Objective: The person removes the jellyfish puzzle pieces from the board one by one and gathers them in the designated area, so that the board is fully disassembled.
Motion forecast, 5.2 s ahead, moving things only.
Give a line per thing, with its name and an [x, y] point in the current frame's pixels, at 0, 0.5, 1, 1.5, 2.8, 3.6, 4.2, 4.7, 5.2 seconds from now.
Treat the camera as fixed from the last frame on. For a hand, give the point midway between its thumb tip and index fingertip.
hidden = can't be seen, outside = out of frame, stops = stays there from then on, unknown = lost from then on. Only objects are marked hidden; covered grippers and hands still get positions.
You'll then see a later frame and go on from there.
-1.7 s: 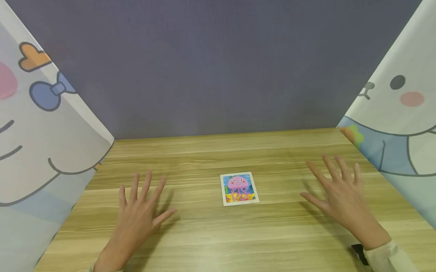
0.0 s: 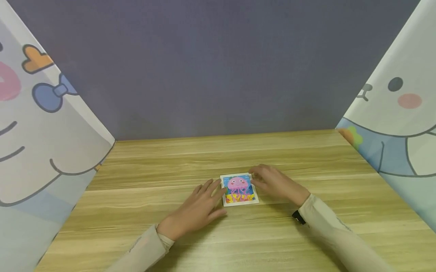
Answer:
blue and pink corner puzzle piece: [245, 180] [245, 180] [244, 182] [242, 183] [244, 178] [263, 170] [278, 163] [288, 168] [290, 173]
left hand: [226, 204] [232, 201] [235, 204] [234, 206] stops
right hand: [250, 179] [248, 181] [245, 184] [244, 187] [246, 181] [265, 170] [281, 162] [292, 168] [293, 175]

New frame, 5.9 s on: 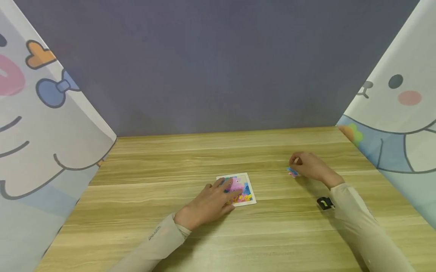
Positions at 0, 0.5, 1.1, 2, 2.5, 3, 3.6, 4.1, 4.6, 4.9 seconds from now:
pink jellyfish face puzzle piece: [234, 180] [234, 180] [234, 180] [234, 180] [233, 180] [233, 180] [234, 176] [246, 174] [260, 164] [269, 162]
right hand: [292, 167] [280, 167] [249, 170] [234, 182] [233, 181] [235, 180] [237, 176] [249, 173] [265, 165] [275, 162]

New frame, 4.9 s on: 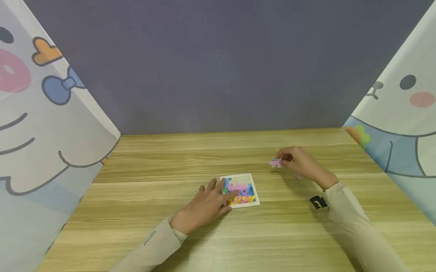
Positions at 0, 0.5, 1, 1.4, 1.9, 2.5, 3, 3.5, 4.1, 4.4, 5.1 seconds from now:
pink jellyfish face puzzle piece: [275, 163] [280, 171] [282, 174] stops
mostly blue corner puzzle piece: [228, 182] [228, 182] [228, 182] [228, 182] [228, 182] [228, 182] [228, 182] [227, 180] [227, 180] [227, 180] [237, 178]
right hand: [281, 163] [285, 170] [288, 174] [281, 171] [271, 171] [242, 175] [227, 183] [227, 182] [226, 182] [226, 182] [237, 179]

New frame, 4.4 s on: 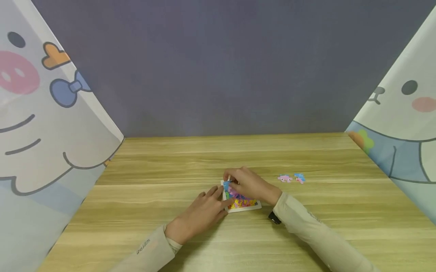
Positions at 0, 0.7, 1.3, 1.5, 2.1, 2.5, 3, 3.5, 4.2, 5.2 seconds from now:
mostly blue corner puzzle piece: [228, 185] [237, 183] [251, 170] [255, 168] [263, 171] [266, 176] stops
right hand: [227, 186] [238, 184] [252, 172] [256, 169] [266, 171] [269, 176] [270, 177] [267, 178] [248, 195] [250, 192]

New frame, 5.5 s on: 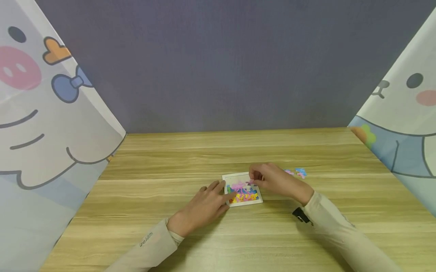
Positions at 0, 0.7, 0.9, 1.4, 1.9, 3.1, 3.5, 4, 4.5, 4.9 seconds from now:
pink and dark blue edge puzzle piece: [253, 183] [271, 179] [278, 178] [290, 178] [294, 183] [306, 185] stops
right hand: [253, 185] [271, 181] [279, 182] [292, 180] [297, 185] [308, 188] [307, 187] [287, 181] [254, 179] [238, 184]

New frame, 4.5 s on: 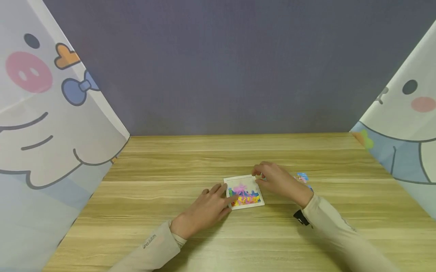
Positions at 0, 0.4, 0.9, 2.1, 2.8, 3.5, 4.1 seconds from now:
right hand: [256, 181] [240, 186] [239, 190] [245, 190] [245, 190] [246, 191] [245, 186]

